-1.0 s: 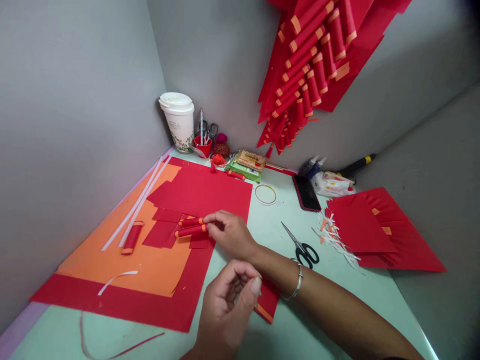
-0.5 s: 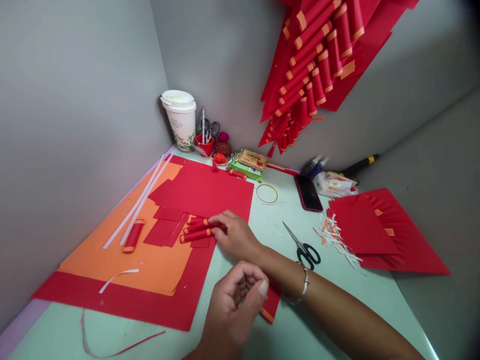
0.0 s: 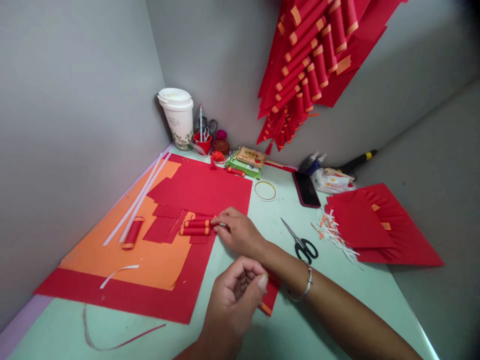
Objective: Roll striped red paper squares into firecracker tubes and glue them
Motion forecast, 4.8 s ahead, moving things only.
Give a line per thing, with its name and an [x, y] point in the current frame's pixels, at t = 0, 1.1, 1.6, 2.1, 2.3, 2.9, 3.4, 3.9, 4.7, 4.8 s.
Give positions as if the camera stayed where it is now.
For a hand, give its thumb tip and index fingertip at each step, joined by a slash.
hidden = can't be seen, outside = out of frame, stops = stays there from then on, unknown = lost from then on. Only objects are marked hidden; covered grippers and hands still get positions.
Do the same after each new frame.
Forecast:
red paper tube with orange ends: [133, 232] [127, 238] [122, 249] [151, 232] [232, 223] [262, 252] [255, 258] [256, 262] stops
right hand: [216, 228]/[208, 224] [110, 251]/[126, 230] [138, 238]/[136, 228] [156, 235]/[160, 233] [239, 225]/[238, 223] [278, 244]/[267, 240] [270, 260]/[266, 249] [271, 262]/[267, 256] [267, 266]/[268, 260] [268, 266]/[269, 258]

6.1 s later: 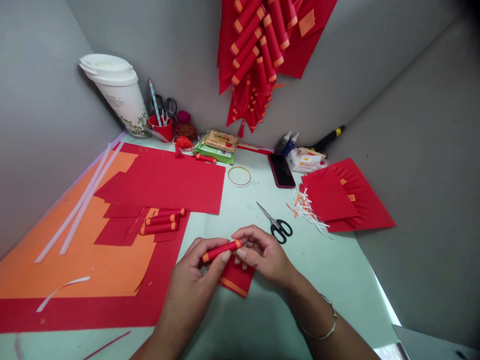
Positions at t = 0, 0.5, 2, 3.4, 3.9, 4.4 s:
red paper tube with orange ends: [222, 250] [224, 253] [234, 236] [160, 238] stops
red paper tube with orange ends: [205, 158] [205, 158] [205, 158] [205, 158] [202, 159] [214, 188]
left hand: [229, 250]/[228, 245] [230, 250]/[231, 251] [222, 245]/[218, 237] unknown
right hand: [235, 253]/[233, 241] [236, 257]/[236, 246] [243, 238]/[244, 232] [239, 187]/[236, 186] [205, 163]/[207, 160] [221, 187]/[217, 190]

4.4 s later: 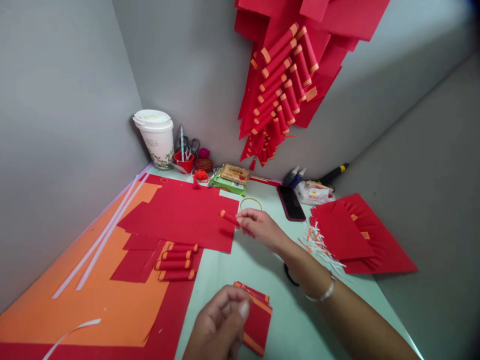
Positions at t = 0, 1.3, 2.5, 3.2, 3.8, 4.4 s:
red paper tube with orange ends: [232, 219] [247, 283] [249, 283] [249, 284] [251, 286] [254, 276]
left hand: [244, 291]/[246, 301] [246, 284]/[239, 277] [239, 280]/[239, 276] [246, 282]/[246, 283] [252, 280]/[248, 313] [250, 283]/[252, 291]
right hand: [239, 219]/[235, 222] [258, 292]/[250, 284] [259, 294]/[257, 284] [262, 295]/[263, 282] [265, 293]/[265, 278] [271, 271]/[270, 271]

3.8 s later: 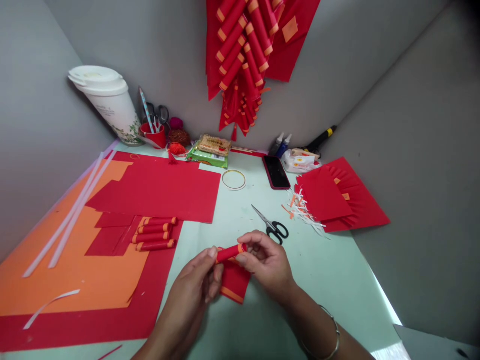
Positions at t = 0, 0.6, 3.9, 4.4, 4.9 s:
red paper tube with orange ends: [229, 253] [234, 244] [163, 213] stops
left hand: [221, 246]/[219, 275] [221, 249]/[225, 257] unknown
right hand: [236, 257]/[237, 244] [242, 237]/[244, 238] unknown

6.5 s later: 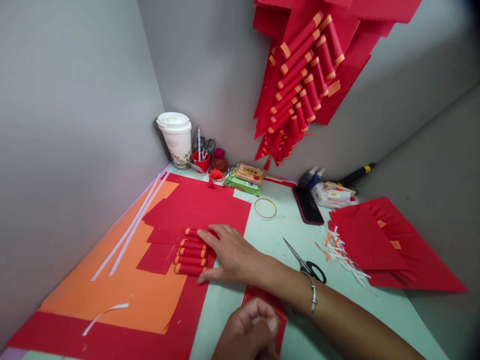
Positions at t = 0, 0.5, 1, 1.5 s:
red paper tube with orange ends: [191, 270] [181, 266] [175, 287] [175, 287]
red paper tube with orange ends: [197, 233] [188, 237] stops
notched red paper sheet: [202, 211] [202, 211] [200, 216] [198, 220]
left hand: [281, 319]/[270, 326] [278, 318]/[267, 328] [267, 301]/[260, 317] [262, 296]/[256, 310]
right hand: [197, 285]/[197, 233] [183, 284]/[183, 241] [236, 213]/[241, 201] [236, 206]/[237, 203]

